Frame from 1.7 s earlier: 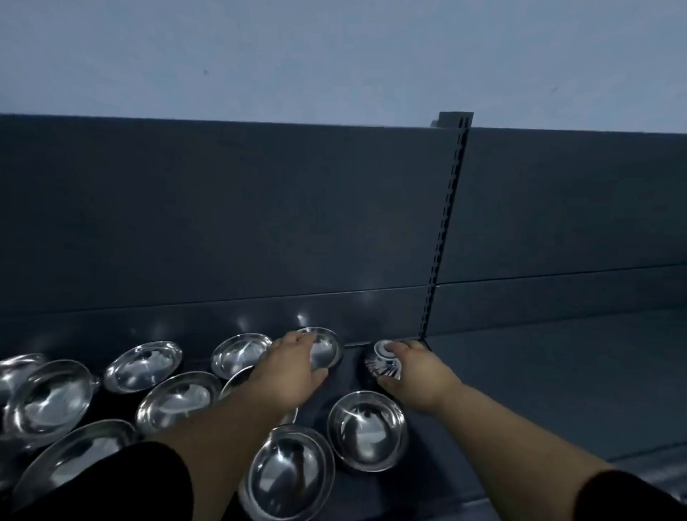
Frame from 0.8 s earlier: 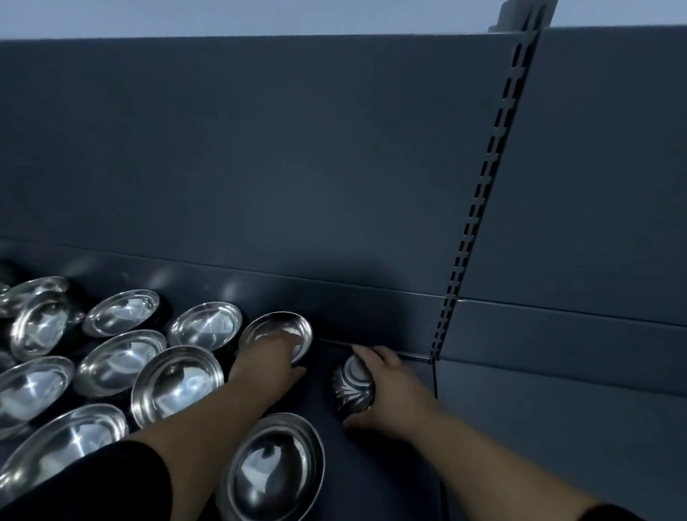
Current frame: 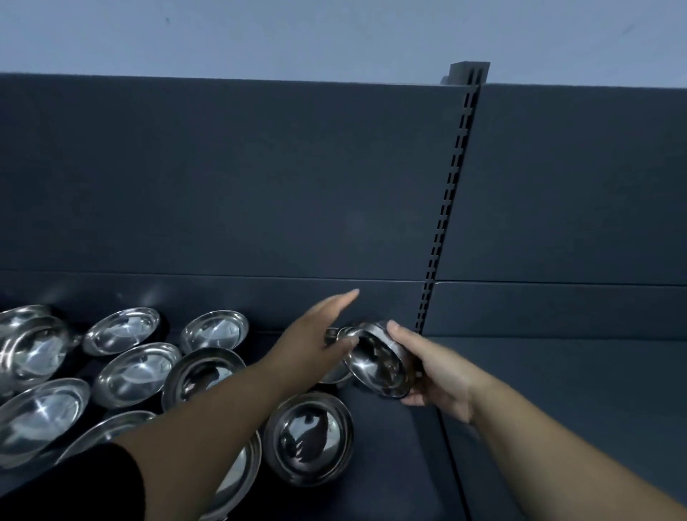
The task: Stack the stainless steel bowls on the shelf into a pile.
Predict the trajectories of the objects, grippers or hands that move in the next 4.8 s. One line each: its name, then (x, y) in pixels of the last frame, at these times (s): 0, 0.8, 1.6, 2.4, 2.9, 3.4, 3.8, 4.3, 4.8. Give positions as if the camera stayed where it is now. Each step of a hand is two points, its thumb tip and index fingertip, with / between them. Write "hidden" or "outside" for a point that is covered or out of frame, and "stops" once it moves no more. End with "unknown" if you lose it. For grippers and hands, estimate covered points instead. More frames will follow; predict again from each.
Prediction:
stainless steel bowl: (378, 359) (303, 342) (324, 356) (326, 367) hidden hidden hidden hidden hidden
stainless steel bowl: (309, 438) (367, 416) (336, 328) (329, 337) (326, 357) hidden hidden hidden hidden
stainless steel bowl: (203, 380) (203, 380) (203, 380) (228, 365) (322, 325) (329, 328) (383, 330) (399, 330) (390, 333)
left hand: (355, 338)/(358, 291) (279, 344)/(277, 331) (292, 347)/(289, 349) (217, 330)/(229, 324) (290, 327)/(292, 334) (299, 324)/(303, 319) (353, 328)/(352, 322) (375, 342)/(358, 334) (182, 426)/(167, 380)
right hand: (387, 326)/(372, 345) (392, 402)/(389, 400) (364, 317)/(359, 319) (352, 340)/(371, 331) (353, 375)/(374, 333) (346, 384)/(369, 319) (397, 381)/(415, 320) (422, 398)/(430, 363) (265, 455)/(277, 407)

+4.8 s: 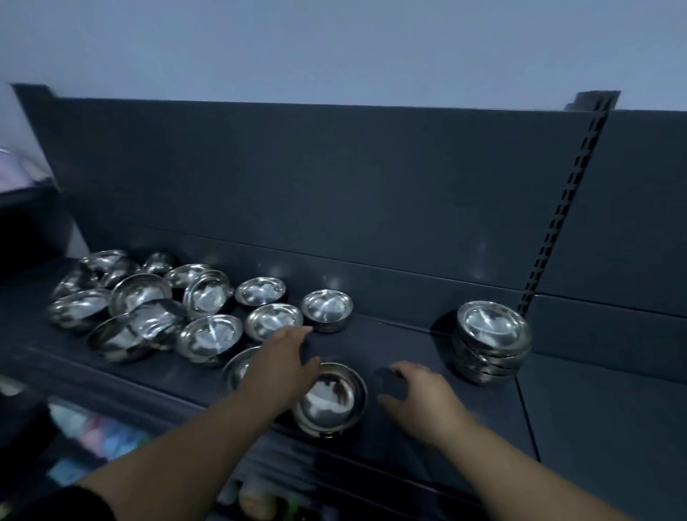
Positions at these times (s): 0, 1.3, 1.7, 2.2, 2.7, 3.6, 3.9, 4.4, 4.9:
stainless steel bowl: (328, 399) (365, 338) (332, 344) (324, 351) (298, 359) (295, 378) (295, 378) hidden hidden
stainless steel bowl: (246, 371) (312, 363) (321, 382) (321, 382) (321, 382) hidden hidden hidden hidden
stainless steel bowl: (209, 337) (209, 337) (209, 337) (215, 334) (244, 306) (302, 348) (301, 347) (287, 368) hidden
stainless steel bowl: (274, 321) (274, 321) (274, 321) (274, 321) (274, 321) (282, 326) (272, 305) (310, 341) (318, 344)
left hand: (319, 356)/(309, 323) (286, 368)/(287, 357) (246, 357)/(241, 336) (221, 349)/(233, 340) (239, 330)/(253, 318) (256, 329)/(253, 328) (250, 308)/(253, 310) (272, 325)/(276, 325) (287, 344)/(296, 330)
right hand: (375, 396)/(384, 366) (389, 342)/(382, 338) (355, 338)/(358, 333) (343, 353)/(351, 349) (327, 334)/(330, 351) (333, 335)/(328, 348) (330, 331)/(329, 346) (343, 326)/(336, 344) (313, 346)/(344, 334)

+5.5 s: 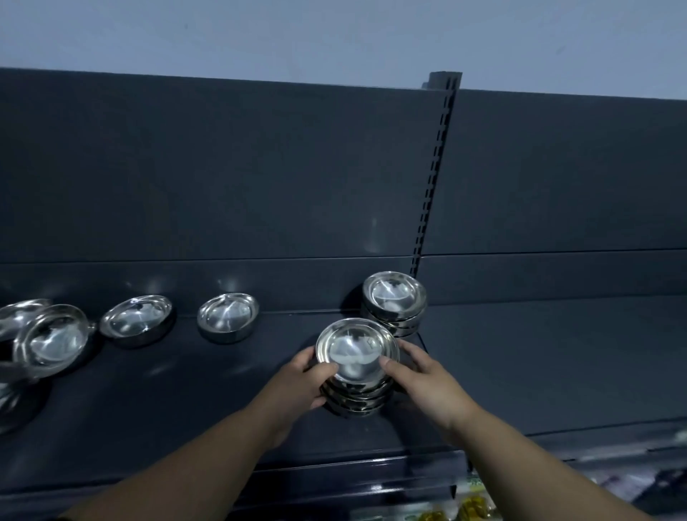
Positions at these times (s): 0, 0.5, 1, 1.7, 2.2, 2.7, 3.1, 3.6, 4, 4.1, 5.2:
stainless steel bowl: outside outside outside outside outside outside (20, 375) (47, 331) outside outside outside
stainless steel bowl: (53, 339) (53, 339) (53, 339) (53, 339) (53, 339) (53, 339) (53, 339) (53, 339) (53, 339) (53, 339) (12, 334)
left hand: (338, 364)/(337, 348) (341, 354)/(340, 340) (289, 389)/(272, 366) outside outside outside outside outside outside outside outside
right hand: (376, 361)/(387, 339) (377, 352)/(384, 329) (359, 424)/(362, 430) outside/(29, 415) outside outside outside (36, 343)/(54, 300) (36, 327)/(40, 340) (55, 337)/(72, 358) (58, 326)/(52, 346)

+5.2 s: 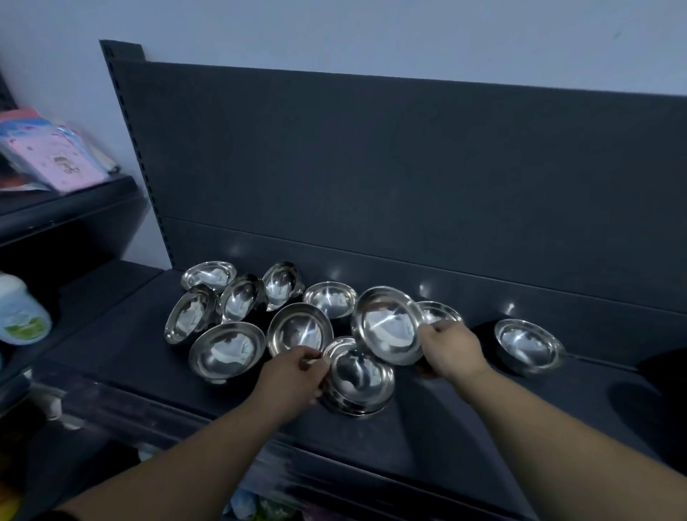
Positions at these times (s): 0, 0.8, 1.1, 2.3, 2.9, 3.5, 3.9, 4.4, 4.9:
stainless steel bowl: (357, 373) (390, 383) hidden hidden hidden hidden hidden hidden hidden
stainless steel bowl: (389, 324) (396, 352) (395, 353) hidden hidden hidden hidden hidden hidden
stainless steel bowl: (439, 318) (439, 318) (436, 323) (398, 346) (515, 380) (650, 400) (626, 389) stops
stainless steel bowl: (528, 346) (528, 346) (528, 346) (528, 346) (528, 346) (528, 346) (528, 346) (525, 344) (490, 360)
left hand: (328, 358)/(325, 357) (361, 345)/(361, 337) (361, 344)/(357, 338) (362, 335)/(359, 333) (472, 365)/(460, 354) (600, 389)/(577, 377) (556, 373)/(556, 380) (517, 344)/(503, 349) (467, 364)/(467, 361)
right hand: (424, 326)/(417, 344) (445, 340)/(443, 360) (446, 335)/(440, 347) (436, 328)/(429, 351) (581, 383)/(540, 386) outside/(663, 411) (636, 455)/(651, 433) (606, 482)/(629, 460) (515, 452)/(525, 429)

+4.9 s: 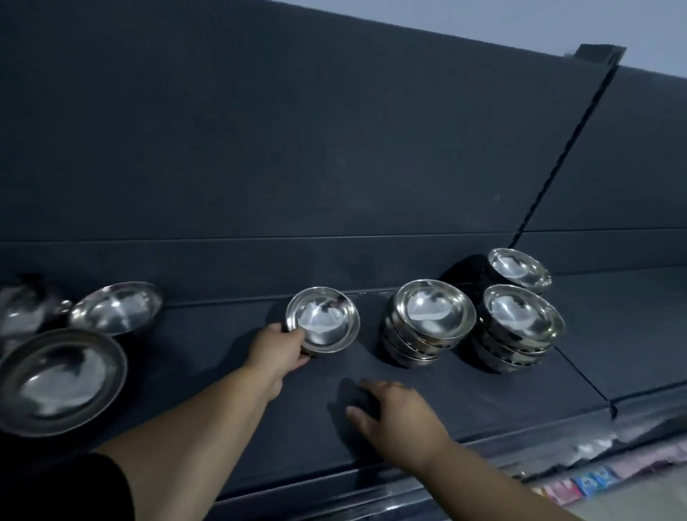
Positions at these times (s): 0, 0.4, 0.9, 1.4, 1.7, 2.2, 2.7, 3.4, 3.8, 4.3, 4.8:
stainless steel bowl: (322, 320) (240, 384) (23, 445) outside outside outside outside hidden hidden hidden hidden
stainless steel bowl: (60, 381) (60, 381) (60, 381) (60, 381) (78, 376) (7, 345) (2, 381) (22, 374) (19, 382) hidden hidden
stainless steel bowl: (116, 308) (116, 308) (116, 308) (116, 308) (116, 308) (116, 308) (116, 308) (135, 298) (9, 318) outside (57, 353)
left hand: (302, 332)/(302, 328) (207, 404)/(209, 399) outside outside outside outside outside outside outside outside (50, 363)/(72, 352)
right hand: (347, 406)/(357, 377) (265, 399)/(280, 368) (112, 401)/(108, 429) (84, 403)/(88, 425) (92, 406)/(90, 415) (37, 356)/(44, 374) (69, 332)/(80, 359) (161, 301)/(160, 323) (80, 296)/(79, 320) (76, 325)/(91, 346) (122, 351)/(140, 352)

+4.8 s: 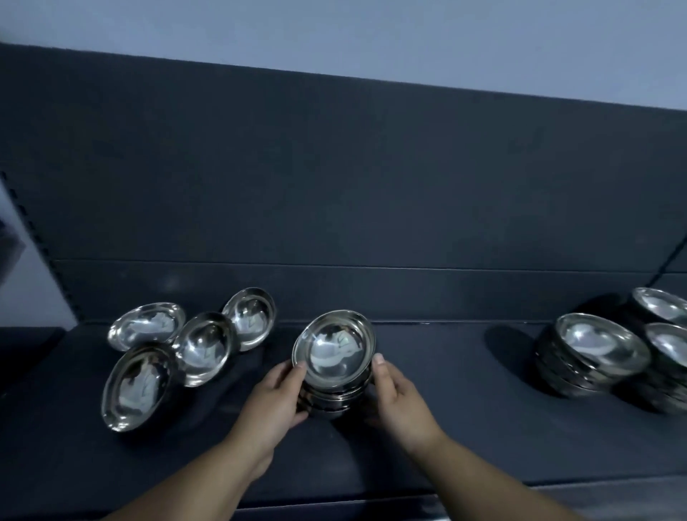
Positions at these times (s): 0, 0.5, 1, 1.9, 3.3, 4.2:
stainless steel bowl: (334, 350) (502, 342) (505, 309) (474, 317) hidden hidden
stainless steel bowl: (140, 387) (140, 387) (140, 387) (140, 387) (132, 393) (146, 405)
stainless steel bowl: (203, 348) (203, 348) (203, 348) (203, 348) (204, 335) (149, 374)
left hand: (304, 359)/(301, 353) (457, 352)/(443, 352) (460, 327)/(448, 326) (225, 378)/(210, 340) (106, 403)/(107, 409) (112, 385)/(117, 376)
right hand: (368, 353)/(353, 357) (521, 351)/(492, 350) (487, 352)/(499, 322) (271, 393)/(287, 352) (228, 335)/(237, 310) (212, 326)/(227, 314)

